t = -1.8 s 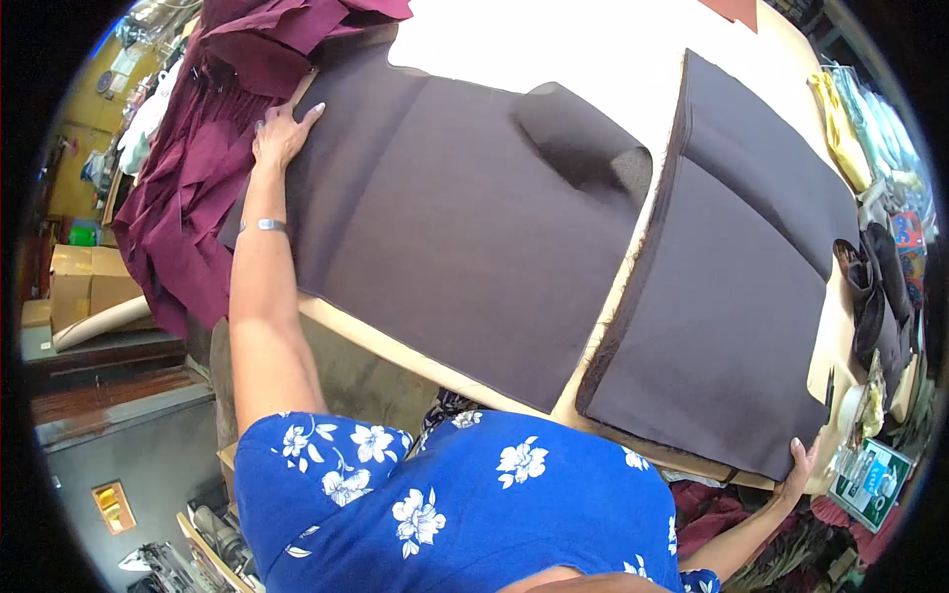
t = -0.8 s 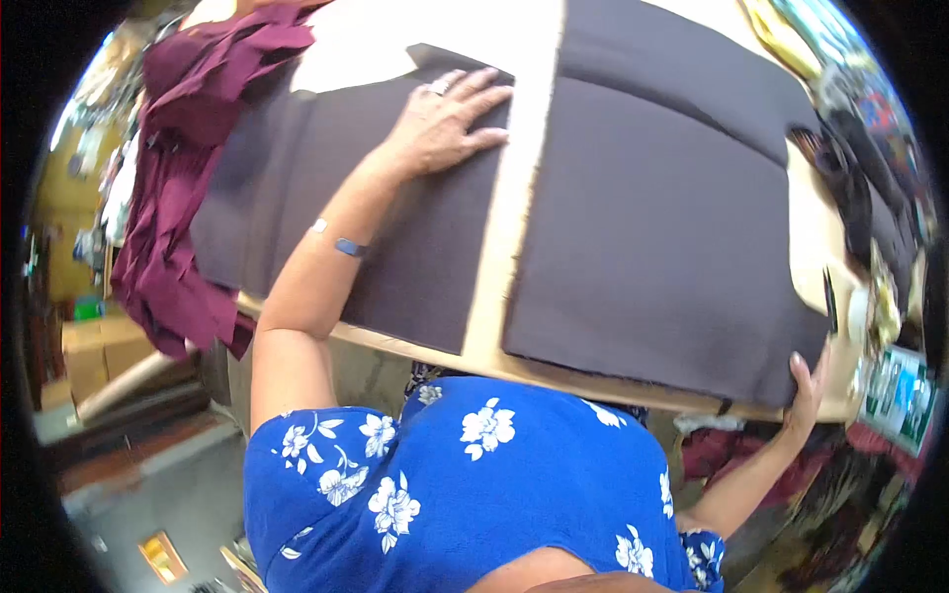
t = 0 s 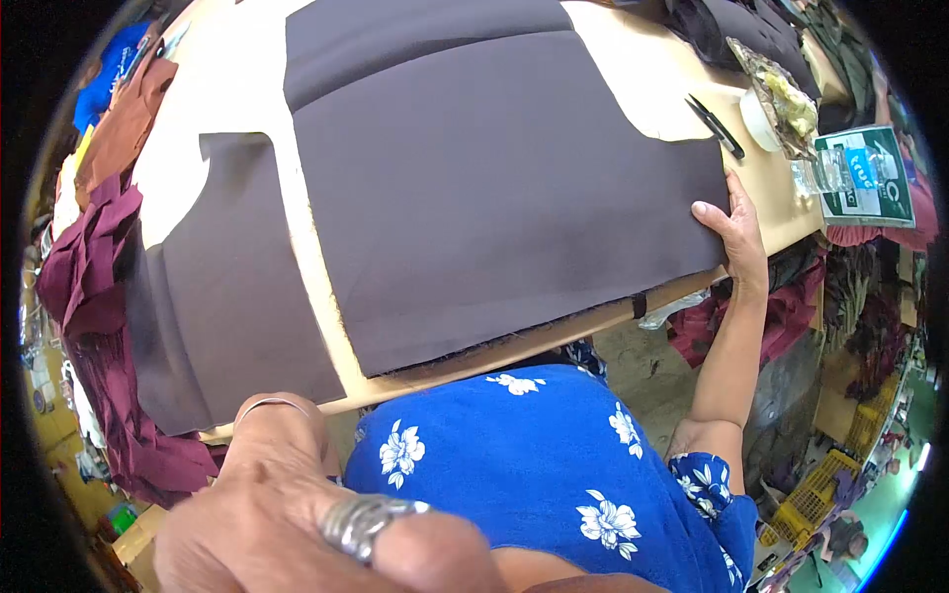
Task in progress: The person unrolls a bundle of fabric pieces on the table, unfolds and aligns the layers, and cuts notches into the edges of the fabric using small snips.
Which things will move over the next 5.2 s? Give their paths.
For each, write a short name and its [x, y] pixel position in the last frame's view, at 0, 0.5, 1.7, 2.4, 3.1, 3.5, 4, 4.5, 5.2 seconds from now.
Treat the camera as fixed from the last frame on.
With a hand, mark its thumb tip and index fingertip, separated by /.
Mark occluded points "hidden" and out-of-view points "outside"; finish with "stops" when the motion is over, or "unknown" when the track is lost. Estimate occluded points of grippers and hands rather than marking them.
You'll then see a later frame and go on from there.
dark brown fabric panel: [474, 170] [478, 162] [460, 143] [467, 128] [462, 134] [452, 245] [459, 181] [454, 185] [448, 185]
left hand: outside [465, 304]/[480, 278] [472, 281]/[507, 268] [487, 244]/[493, 226] [464, 290]/[495, 263] [443, 469]/[526, 437] [329, 129]/[384, 102] [332, 130]/[379, 105] [444, 64]/[470, 58]
right hand: [697, 203]/[704, 160] [694, 238]/[700, 179] [654, 204]/[616, 159] [655, 239]/[661, 163] [667, 227]/[630, 199] [705, 300]/[671, 287] [629, 140]/[638, 103] [591, 183]/[619, 119] [574, 195]/[607, 120]

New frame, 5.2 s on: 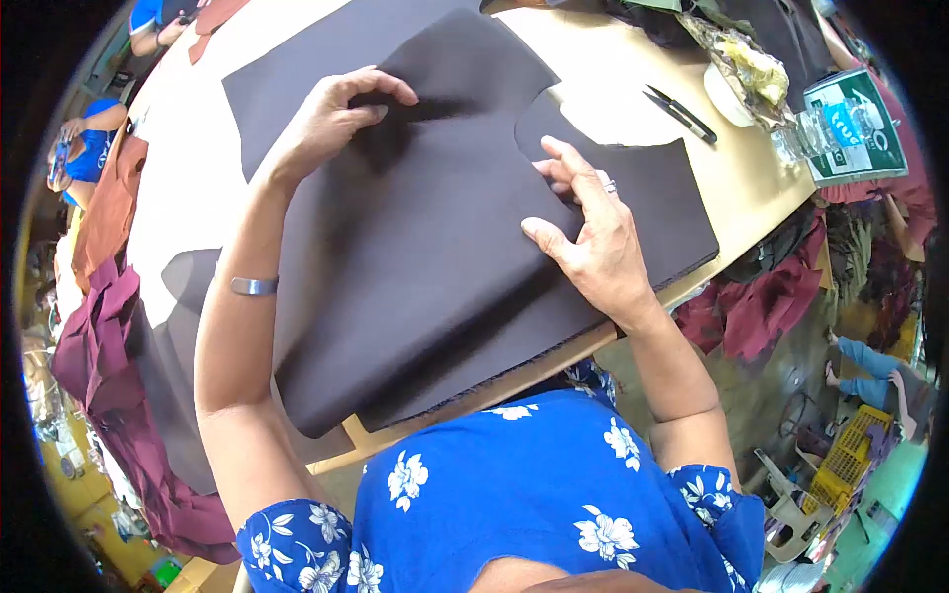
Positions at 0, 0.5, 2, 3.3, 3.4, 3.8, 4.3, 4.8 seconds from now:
dark brown fabric panel: [423, 222] [437, 232] [427, 231] [402, 219] [398, 222] [396, 222] [409, 197] [434, 273]
small black thread snips: [679, 114] [679, 114] [679, 114] [679, 114] [679, 114] [679, 114] [674, 105] [704, 152]
left hand: [382, 115]/[406, 103] [360, 110]/[378, 97] [400, 109]/[430, 80] [500, 285]/[534, 239] [506, 298]/[545, 250] [504, 300]/[541, 250] [549, 246]/[561, 205] [547, 243]/[545, 212]
right hand: [531, 228]/[551, 142] [526, 218]/[577, 113] [551, 247]/[545, 192] [560, 246]/[555, 203] [565, 248]/[566, 195] [569, 249]/[579, 183] [688, 113]/[687, 91] [700, 159]/[683, 122]

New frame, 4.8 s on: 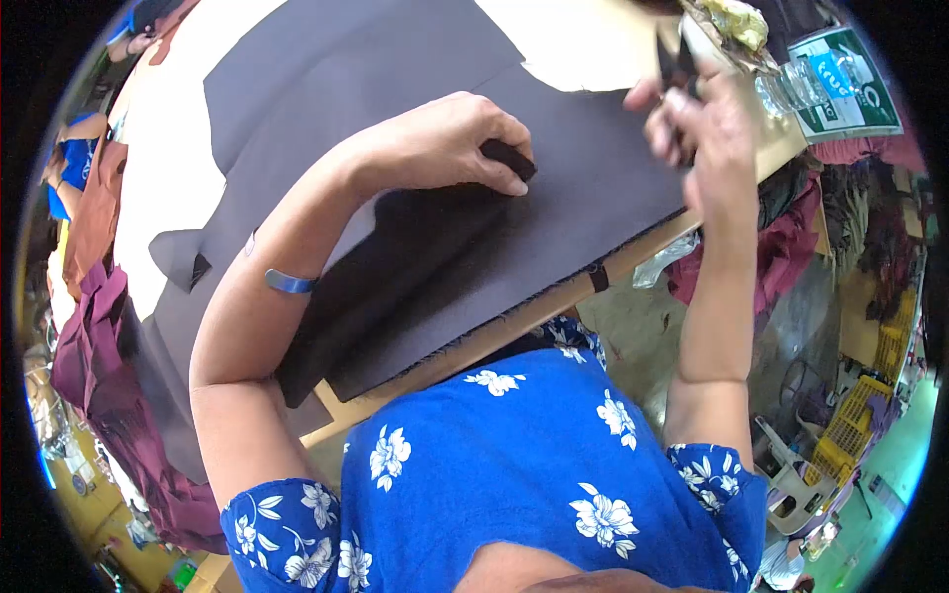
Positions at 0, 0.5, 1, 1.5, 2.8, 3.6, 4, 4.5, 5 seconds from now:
dark brown fabric panel: [400, 230] [396, 230] [401, 232] [404, 233] [414, 241] [415, 229] [404, 233] [428, 240] [448, 242]
small black thread snips: [678, 86] [556, 169] [550, 164] [553, 159] [571, 145] [585, 91] [549, 44] [579, 62] [602, 78]
left hand: [517, 190]/[514, 160] [518, 139]/[515, 152] [520, 137]/[516, 149] [525, 140]/[519, 149] [534, 112]/[529, 115] [367, 48]/[373, 42] [426, 69]/[459, 16] [431, 47]/[477, 31] [496, 82]/[500, 34]
right hand: [672, 90]/[651, 56] [580, 133]/[537, 173] [560, 137]/[533, 172] [560, 138]/[540, 171] [515, 163]/[552, 99] [583, 105]/[566, 65] [496, 38]/[493, 35] [509, 49]/[524, 28] [525, 61]/[532, 38]

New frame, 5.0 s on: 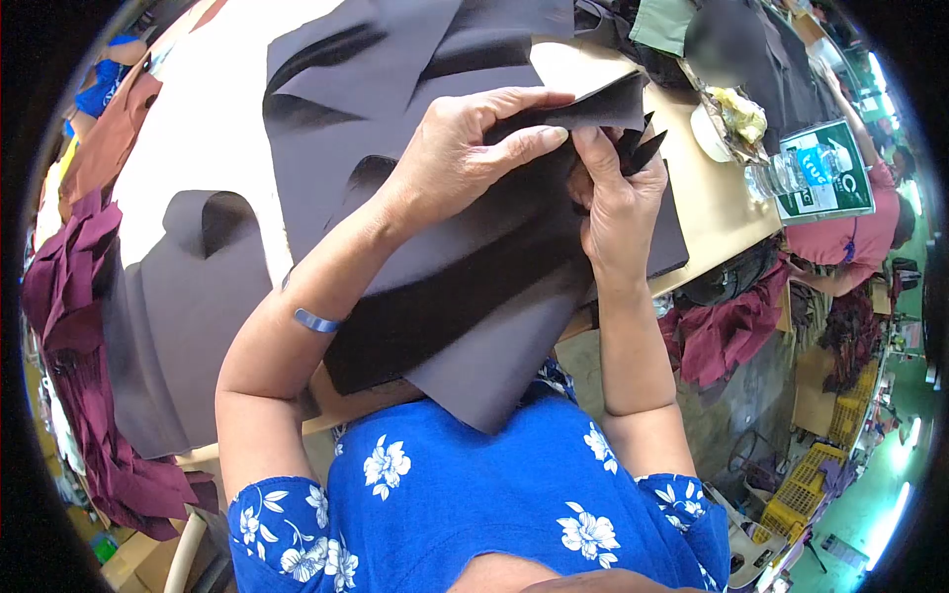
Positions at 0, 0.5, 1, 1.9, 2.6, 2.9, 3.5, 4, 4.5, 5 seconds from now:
dark brown fabric panel: [482, 259] [485, 260] [479, 255] [479, 201] [359, 327] [255, 347] [281, 309] [256, 301] [259, 300] [254, 291]
left hand: [555, 137]/[563, 98] [552, 126]/[562, 108] [493, 74]/[481, 32] [282, 34]/[285, 7] [206, 409]/[200, 348] [114, 409]/[103, 382] [146, 369]/[141, 344] [99, 305]/[101, 283] [107, 307]/[100, 277] [106, 281]/[96, 252]
right hand: [584, 127]/[591, 110] [584, 113]/[579, 113] [606, 127]/[616, 117] [805, 171]/[805, 156] [679, 65]/[673, 44] [354, 183]/[338, 177] [303, 133]/[292, 119] [298, 80]/[291, 60] [285, 87]/[288, 69] [276, 88]/[285, 68]

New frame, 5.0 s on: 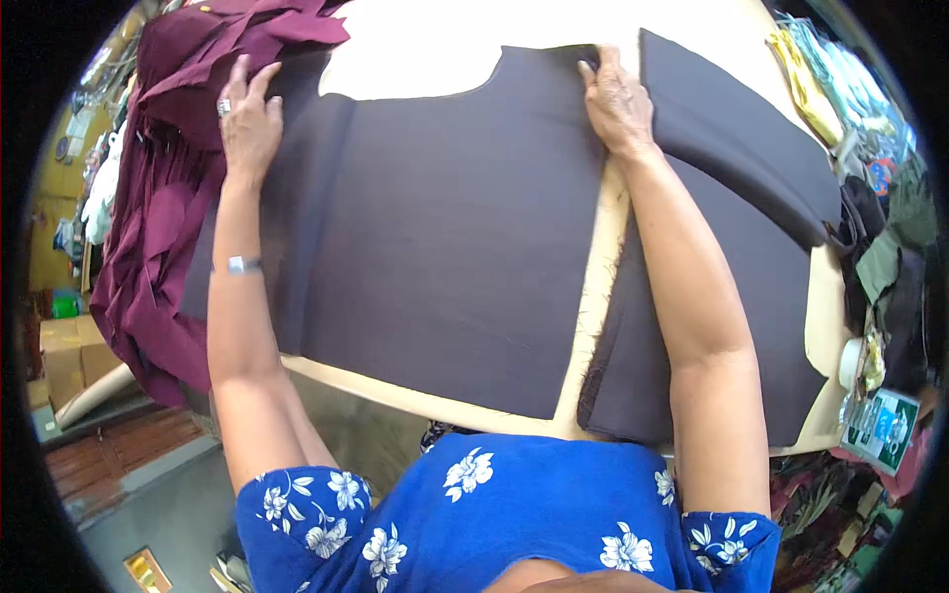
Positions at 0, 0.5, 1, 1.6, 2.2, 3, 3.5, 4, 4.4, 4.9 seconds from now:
dark brown fabric panel: [430, 230] [465, 202] stops
dark brown fabric panel: [741, 245] [741, 245] [741, 245] [771, 320] [754, 347] [765, 341] [763, 359] [770, 351] [787, 369] [752, 345]
small black thread snips: hidden hidden hidden [820, 288] [795, 431] [788, 400] [786, 390] [788, 396] [774, 414] [774, 412]
left hand: [263, 95]/[273, 58] outside [748, 349]/[755, 331] [723, 369]/[738, 362] [751, 358]/[744, 354] [728, 365]/[734, 358] [715, 417]/[736, 418] [735, 387]/[741, 382] [739, 424]/[772, 391] [715, 423]/[722, 403]
right hand: [583, 65]/[599, 52] [718, 112]/[712, 83] [784, 254]/[788, 236] [839, 263]/[839, 252] [773, 426]/[806, 391] [776, 396]/[789, 375] [774, 387]/[784, 367] [773, 400]/[787, 372] [773, 410]/[783, 391] [780, 419]/[786, 385]

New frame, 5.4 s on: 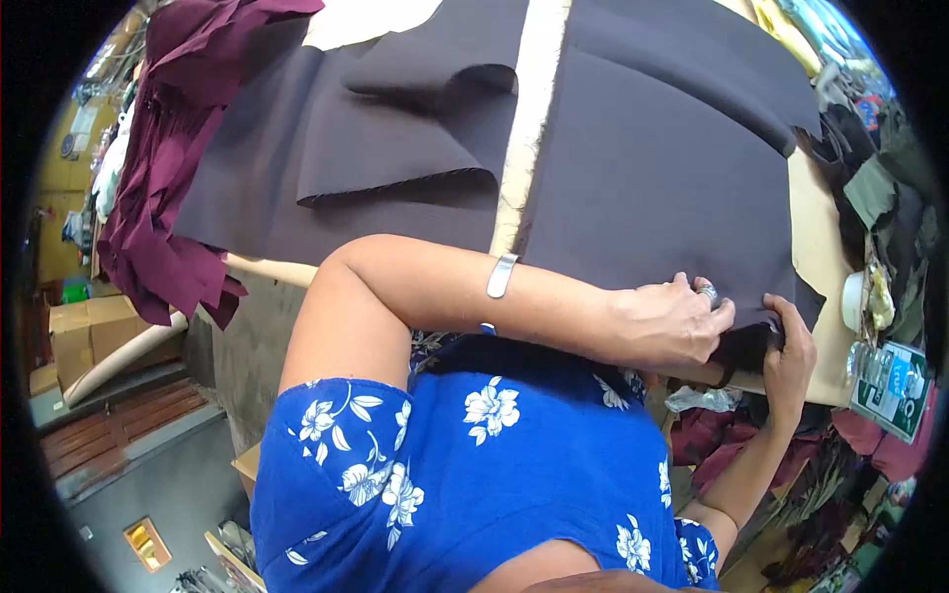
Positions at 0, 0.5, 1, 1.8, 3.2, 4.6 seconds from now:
dark brown fabric panel: [378, 141] [378, 141] [370, 145] [391, 154] [364, 87] [364, 87]
dark brown fabric panel: [667, 185] [675, 185] [666, 188] [672, 201] [729, 236] [696, 208]
small black thread snips: [774, 329] [770, 337] [768, 335] [767, 336] [839, 231] [788, 262]
left hand: [686, 344]/[696, 314] [529, 229]/[546, 218] [468, 149]/[463, 115] [506, 70]/[495, 20] [651, 164]/[737, 174] [706, 123]/[720, 122]
right hand: [780, 342]/[777, 301] [776, 347]/[773, 313] [777, 346]/[773, 312] [774, 341]/[775, 314] [842, 241]/[853, 209] [786, 265]/[792, 237]

